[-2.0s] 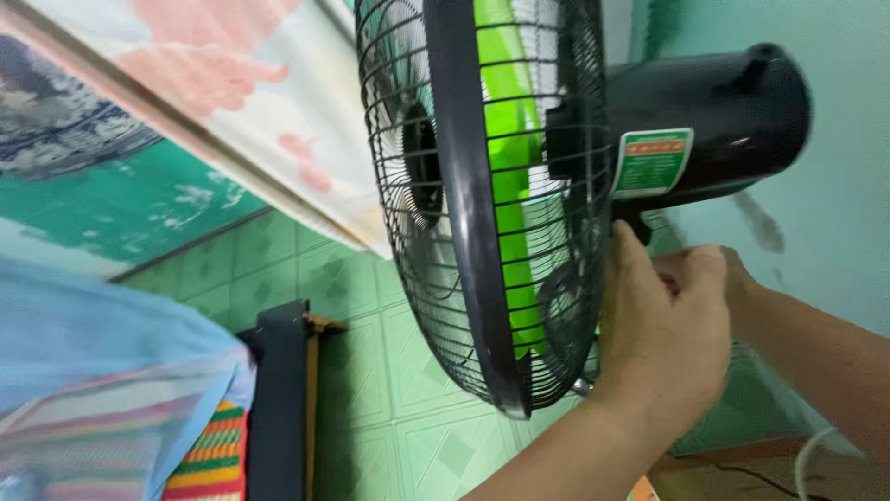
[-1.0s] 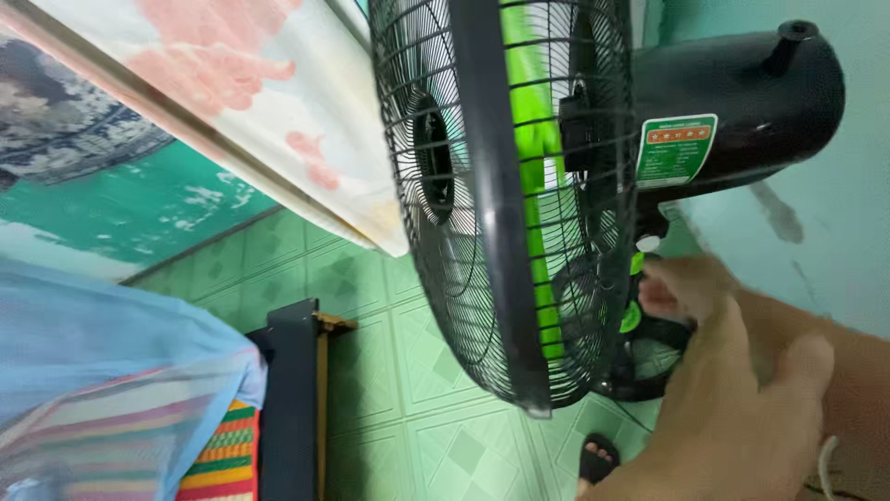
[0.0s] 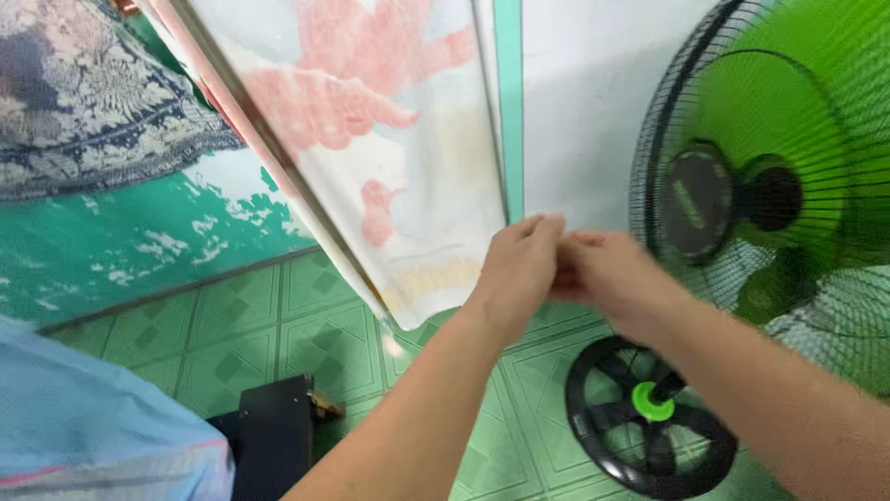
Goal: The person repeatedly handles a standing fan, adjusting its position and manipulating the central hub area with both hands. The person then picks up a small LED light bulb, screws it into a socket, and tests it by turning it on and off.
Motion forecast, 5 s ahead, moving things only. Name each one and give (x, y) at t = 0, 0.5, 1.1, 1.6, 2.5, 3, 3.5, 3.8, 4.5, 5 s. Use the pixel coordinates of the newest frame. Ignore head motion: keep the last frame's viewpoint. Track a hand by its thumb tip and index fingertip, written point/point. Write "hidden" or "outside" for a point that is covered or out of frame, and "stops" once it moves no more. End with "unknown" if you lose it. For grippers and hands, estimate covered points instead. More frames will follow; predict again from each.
left hand: (555, 212)/(571, 230) (558, 148)/(576, 175) (600, 92)/(622, 119) (612, 89)/(622, 125) (601, 89)/(614, 130) (601, 94)/(617, 133) (601, 94)/(620, 133) (606, 100)/(622, 143) (610, 107)/(619, 151) (609, 110)/(625, 148)
right hand: (553, 234)/(531, 255) (566, 151)/(552, 175) (606, 97)/(588, 118) (627, 112)/(609, 128) (618, 115)/(600, 134) (619, 120)/(601, 138) (623, 130)/(606, 143) stops

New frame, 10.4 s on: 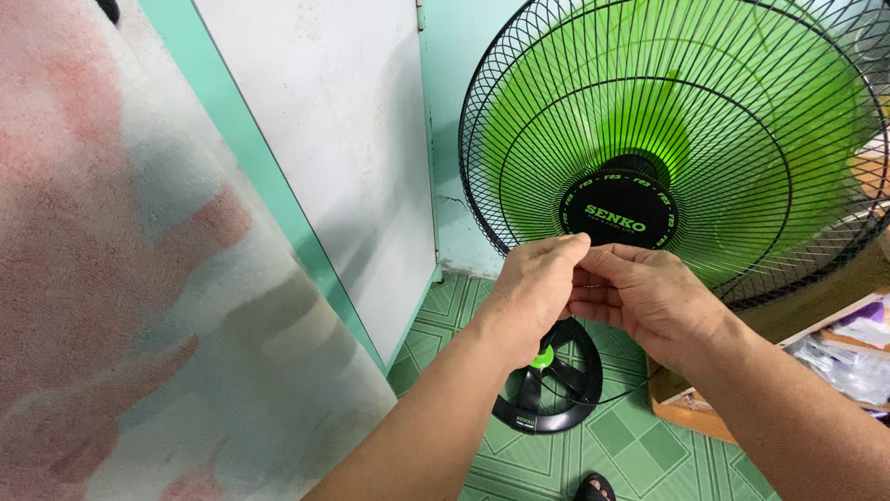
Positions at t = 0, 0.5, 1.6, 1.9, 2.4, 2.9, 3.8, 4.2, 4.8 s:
left hand: (582, 236)/(598, 247) (587, 239)/(592, 244) (593, 241)/(597, 246) (596, 241)/(605, 248) (595, 248)/(600, 249) (576, 237)/(580, 238) (575, 348)/(587, 339) (677, 385)/(682, 379) (882, 268)/(814, 274)
right hand: (587, 242)/(568, 260) (588, 246)/(569, 263) (594, 245)/(573, 263) (592, 248)/(573, 265) (592, 252)/(573, 269) (576, 245)/(564, 263) (562, 340)/(555, 356) (658, 374)/(647, 386) (719, 253)/(716, 272)

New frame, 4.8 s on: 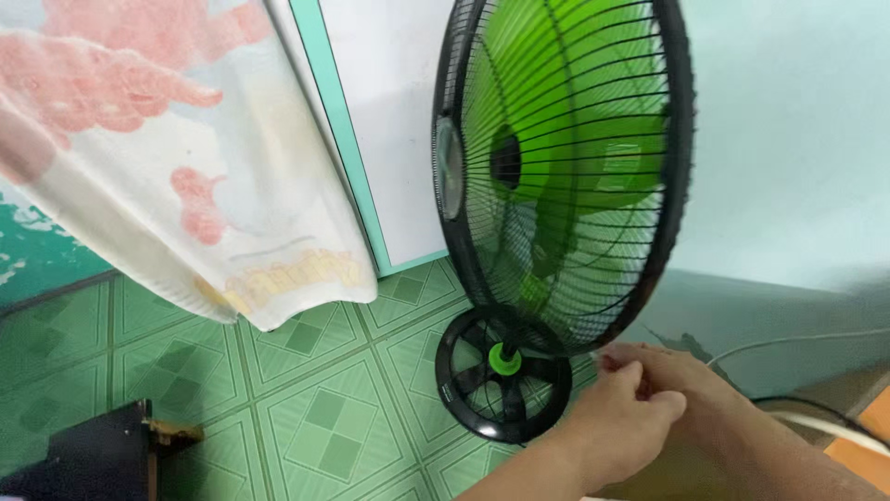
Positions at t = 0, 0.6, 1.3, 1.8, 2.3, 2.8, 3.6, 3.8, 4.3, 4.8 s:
black standing fan with green blades: (556, 181) (556, 181) (535, 208) (516, 211) (604, 195) stops
left hand: (676, 400)/(648, 390) (795, 301)/(681, 282) (763, 306)/(663, 304) (765, 319)/(670, 316) (827, 306)/(711, 292) outside/(801, 300) outside/(881, 385) (762, 297)/(726, 278) (405, 158)/(417, 162) (396, 120)/(426, 154)
right hand: (614, 338)/(604, 357) (627, 286)/(625, 284) (580, 280)/(585, 297) (581, 282)/(596, 295) (653, 275)/(635, 287) (773, 282)/(755, 293) (883, 396)/(841, 390) (725, 312)/(694, 328) (400, 170)/(392, 194) (405, 146)/(396, 165)

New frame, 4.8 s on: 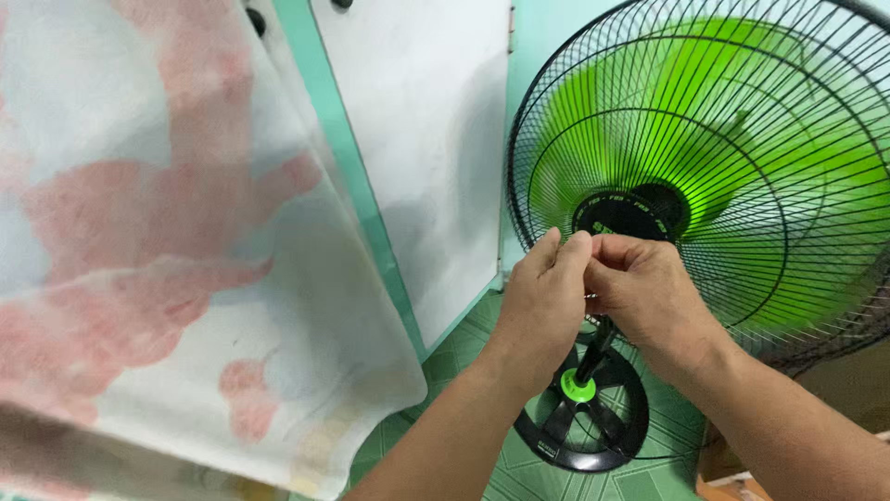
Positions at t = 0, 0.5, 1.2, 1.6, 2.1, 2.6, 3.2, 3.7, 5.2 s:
left hand: (577, 235)/(586, 249) (593, 182)/(604, 218) (600, 161)/(618, 184) (585, 147)/(608, 174) (583, 128)/(602, 160) (562, 132)/(582, 163) (553, 128)/(573, 164) (551, 133)/(568, 168) (558, 137)/(582, 171)
right hand: (569, 253)/(556, 274) (589, 197)/(578, 219) (598, 185)/(586, 202) (588, 172)/(577, 190) (583, 151)/(574, 172) (567, 152)/(557, 176) (558, 151)/(550, 176) stops

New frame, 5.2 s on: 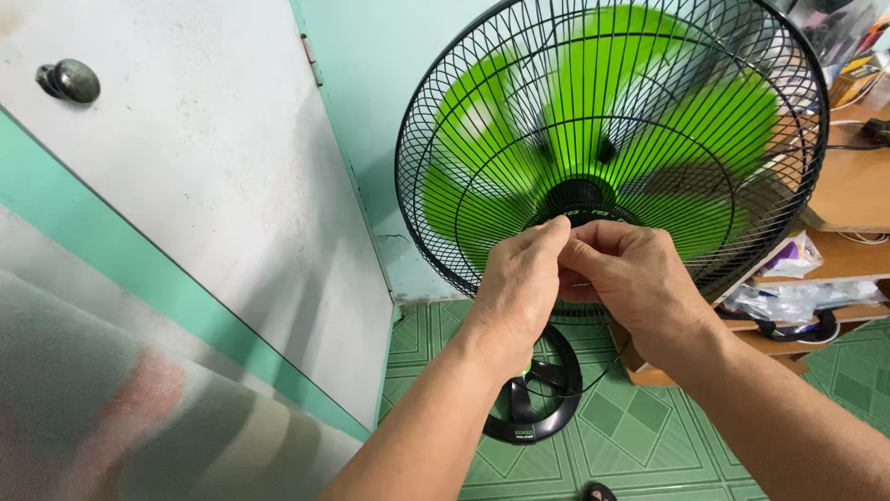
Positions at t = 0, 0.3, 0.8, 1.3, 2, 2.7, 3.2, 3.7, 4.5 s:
left hand: (559, 221)/(589, 240) (572, 217)/(602, 243) (589, 217)/(615, 237) (588, 219)/(613, 232) (624, 301)/(629, 288) outside/(789, 495) outside outside outside/(837, 166)
right hand: (561, 234)/(551, 254) (576, 231)/(564, 250) (589, 230)/(577, 250) (587, 228)/(575, 245) (624, 305)/(611, 325) outside (856, 397)/(830, 411) outside outside/(872, 179)

